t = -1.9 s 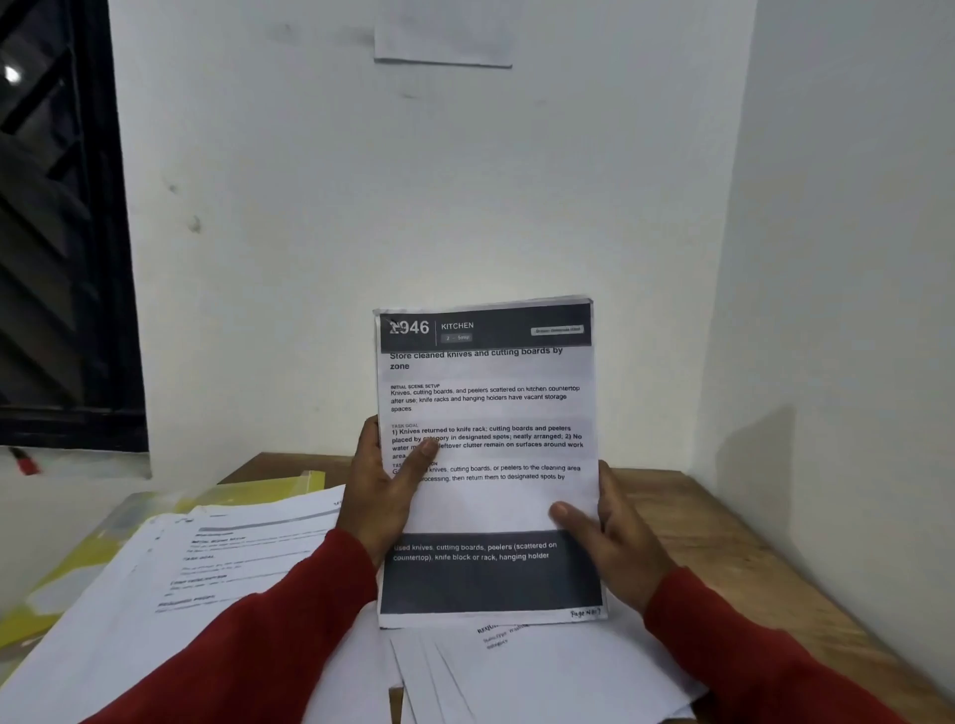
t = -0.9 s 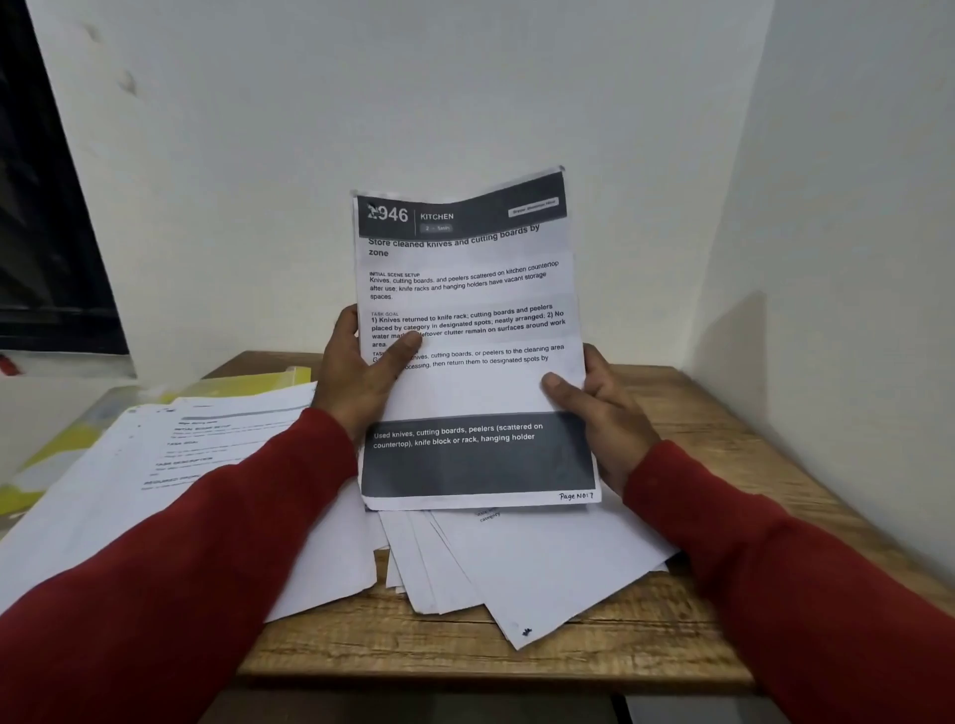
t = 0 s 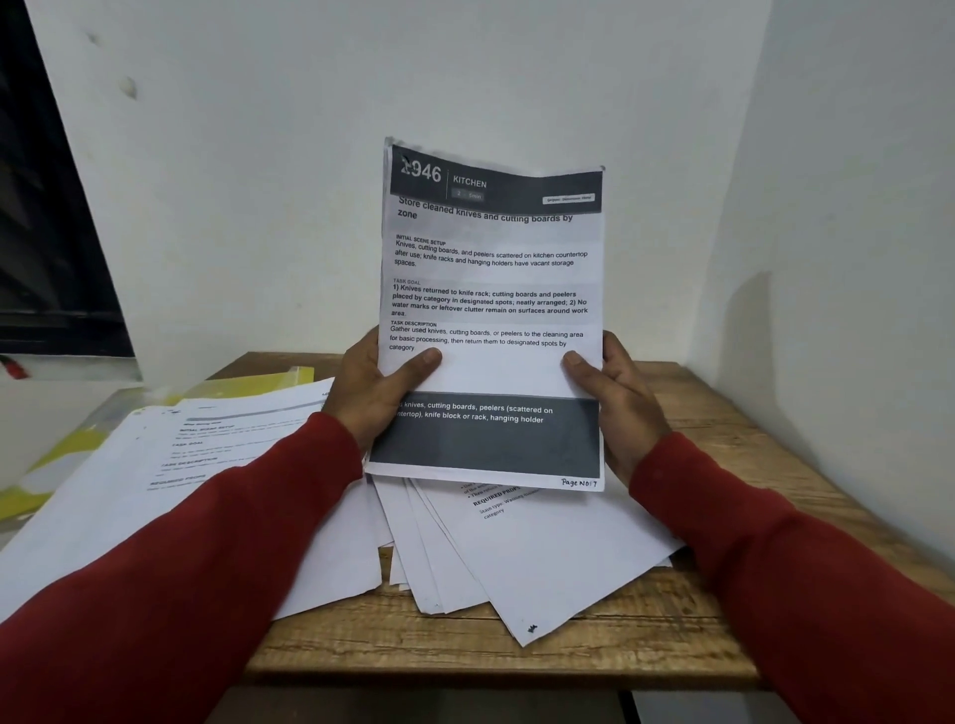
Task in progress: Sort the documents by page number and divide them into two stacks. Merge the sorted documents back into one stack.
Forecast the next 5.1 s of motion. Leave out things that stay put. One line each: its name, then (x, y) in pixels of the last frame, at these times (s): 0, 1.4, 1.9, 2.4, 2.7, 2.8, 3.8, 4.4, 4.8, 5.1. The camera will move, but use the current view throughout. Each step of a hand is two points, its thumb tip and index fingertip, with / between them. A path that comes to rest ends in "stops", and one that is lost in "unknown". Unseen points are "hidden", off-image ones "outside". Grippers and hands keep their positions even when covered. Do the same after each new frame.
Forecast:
paper stack with dark-banded kitchen cover: (492, 321) (498, 331) (497, 338) (498, 341) (637, 327) (679, 339) (684, 451) (736, 420) stops
white paper stack with washing machine top page: (530, 540) (530, 540) (530, 540) (530, 540) (530, 540) (530, 540) (513, 490) (501, 485) (500, 485) (491, 478)
left hand: (436, 355)/(429, 333) (423, 338)/(435, 331) (431, 345)/(438, 334) (430, 342)/(440, 339) (463, 374)/(478, 382) (485, 418)/(491, 417) (480, 459)/(476, 443) (467, 459)/(456, 433) (432, 442)/(428, 395) (434, 446)/(429, 394)
right hand: (565, 360)/(555, 335) (571, 362)/(562, 341) (564, 364)/(563, 342) (568, 375)/(562, 349) (700, 350)/(695, 330) (744, 344)/(740, 325) (567, 417)/(577, 395) (535, 442)/(541, 406) (513, 438)/(533, 394) (496, 440)/(489, 375)

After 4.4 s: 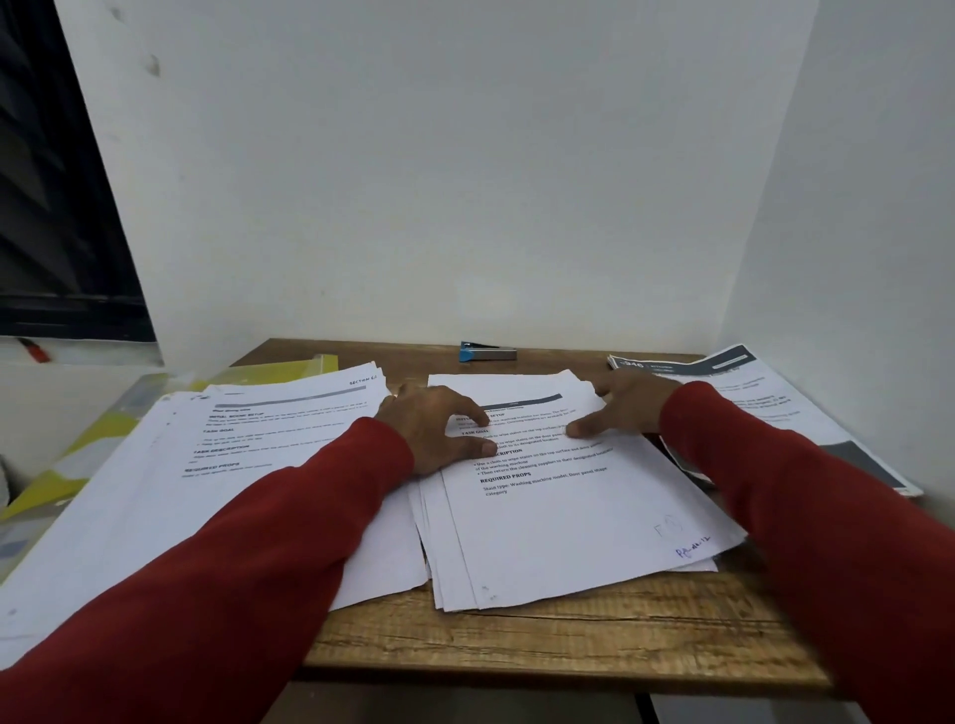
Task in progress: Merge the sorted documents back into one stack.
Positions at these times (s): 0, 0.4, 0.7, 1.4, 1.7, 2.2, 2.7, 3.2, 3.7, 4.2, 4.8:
white paper stack with washing machine top page: (549, 481) (547, 480) (545, 472) (558, 351) (564, 261) (556, 303) (549, 302) (519, 344) (545, 318) (536, 347) (547, 330)
left hand: (502, 452)/(486, 425) (462, 433)/(458, 385) (465, 437)/(459, 384) (494, 335)/(468, 322) (475, 257)/(451, 246) (482, 297)/(445, 265) (471, 330)/(447, 310) (461, 352)/(447, 334) (451, 326)/(453, 310) (442, 335)/(448, 320) (447, 344)/(442, 316)
right hand: (568, 435)/(572, 398) (546, 431)/(564, 385) (531, 432)/(521, 366) (601, 307)/(611, 273) (621, 304)/(632, 259) (617, 321)/(631, 273) (609, 346)/(611, 306) (578, 367)/(576, 333) (610, 329)/(606, 348) (671, 310)/(661, 307) (632, 326)/(625, 318)

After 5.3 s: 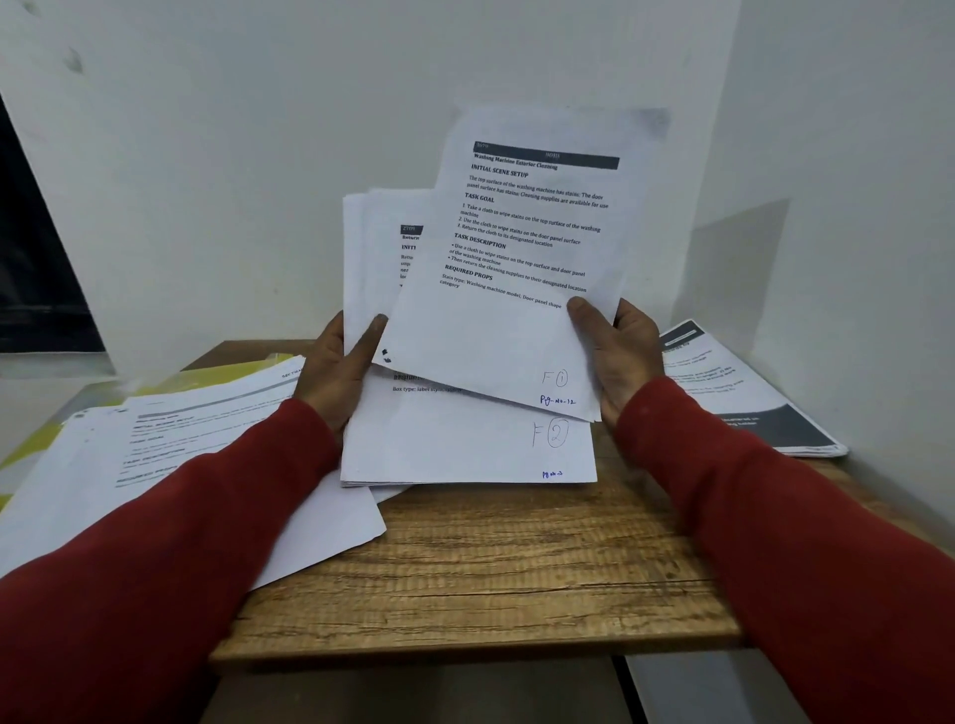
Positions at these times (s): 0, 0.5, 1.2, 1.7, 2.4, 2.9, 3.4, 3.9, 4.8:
white paper stack with washing machine top page: (492, 313) (493, 322) (470, 349) (488, 324) (491, 317) (491, 319) (474, 341) (489, 318) (496, 327)
left hand: (386, 317)/(387, 302) (394, 325)/(383, 307) (386, 339)/(381, 318) (391, 335)/(378, 312) (386, 327)/(387, 314) (373, 316)/(378, 309) (375, 322)/(378, 312) (388, 323)/(378, 313) (386, 324)/(376, 314)
right hand: (572, 308)/(566, 301) (566, 310)/(564, 302) (638, 311)/(661, 303) (555, 341)/(552, 330) (568, 325)/(568, 317) (573, 325)/(570, 315) (633, 306)/(639, 297) (560, 333)/(557, 318) (570, 332)/(578, 315)

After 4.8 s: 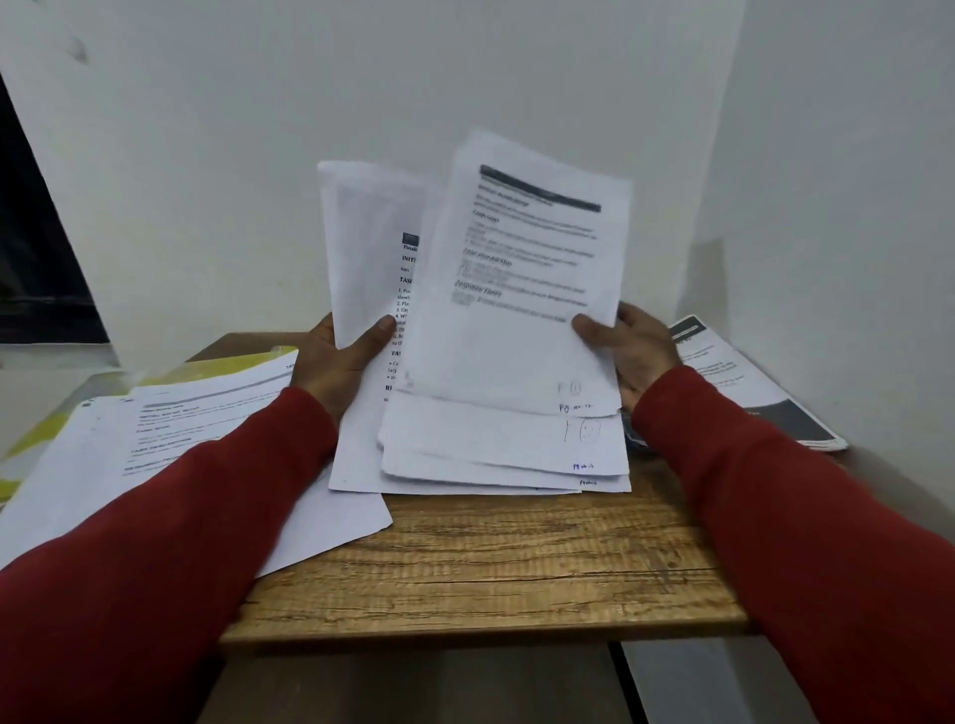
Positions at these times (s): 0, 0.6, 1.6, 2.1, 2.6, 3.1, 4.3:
white paper stack with washing machine top page: (500, 321) (491, 322) (504, 323) (537, 307) (507, 331) (519, 338) (510, 338)
left hand: (391, 317)/(382, 308) (396, 320)/(383, 309) (403, 329)/(384, 305) (405, 334)/(359, 286) (385, 303)/(408, 328) (393, 339)/(398, 323) (401, 344)/(391, 295)
right hand: (574, 327)/(581, 310) (557, 334)/(567, 317) (567, 338)/(566, 320) (597, 322)/(601, 301) (571, 329)/(580, 310) (660, 316)/(677, 303) (574, 335)/(568, 319)

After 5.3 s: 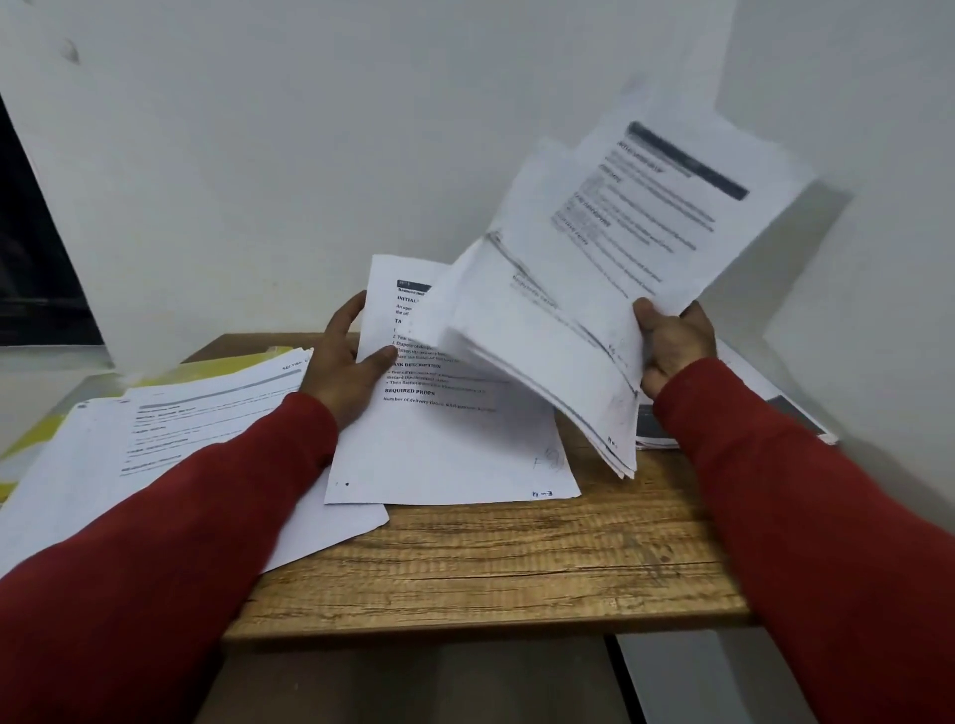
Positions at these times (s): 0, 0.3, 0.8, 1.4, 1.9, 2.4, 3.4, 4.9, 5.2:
white paper stack with washing machine top page: (560, 313) (469, 383) (460, 368) (447, 129) (486, 260) (501, 432) (438, 458) stops
white paper stack with large circled numbers: (176, 451) (176, 451) (176, 451) (176, 451) (176, 451) (234, 483) (237, 453) (370, 339) (378, 353)
left hand: (399, 352)/(372, 295) (368, 299)/(413, 323) (405, 352)/(416, 326) (410, 219)/(358, 184) (426, 313)/(396, 286) (236, 405)/(211, 390) (180, 396)/(162, 401) (281, 309)/(301, 314) (299, 327)/(315, 331)
right hand: (626, 308)/(639, 291) (534, 358)/(549, 331) (523, 351)/(537, 341) (539, 260)/(568, 215) (566, 311)/(581, 276) (559, 401)/(583, 335) (292, 410)/(316, 361) (567, 276)/(562, 280) (490, 304)/(486, 305)

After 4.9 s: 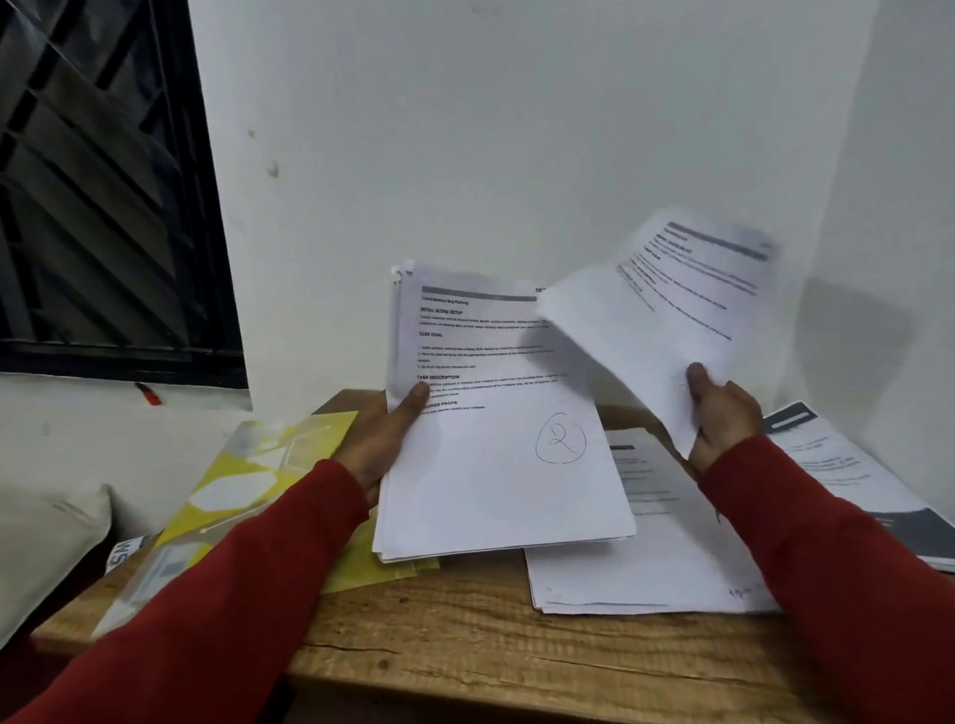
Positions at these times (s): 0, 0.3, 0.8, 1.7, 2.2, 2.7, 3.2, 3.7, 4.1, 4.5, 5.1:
white paper stack with large circled numbers: (500, 418) (517, 433) (530, 423) (541, 423) (521, 437) (539, 432) (533, 443) (538, 435) (541, 435) (531, 441) (534, 454)
left hand: (426, 385)/(439, 389) (437, 401)/(446, 404) (449, 412)/(443, 413) (431, 395)/(437, 401) (435, 408)/(435, 406) (449, 409)/(441, 408) (440, 404)/(436, 400) (431, 408)/(433, 409) (445, 407)/(439, 403) (432, 404)/(430, 405) (417, 388)/(427, 408)
right hand: (681, 368)/(676, 371) (606, 390)/(601, 391) (576, 414)/(581, 404) (604, 400)/(608, 390) (674, 378)/(677, 377) (581, 421)/(581, 404) (682, 381)/(691, 374) (590, 412)/(587, 396) (586, 416)/(587, 402) (687, 386)/(708, 390) (594, 409)/(600, 406)

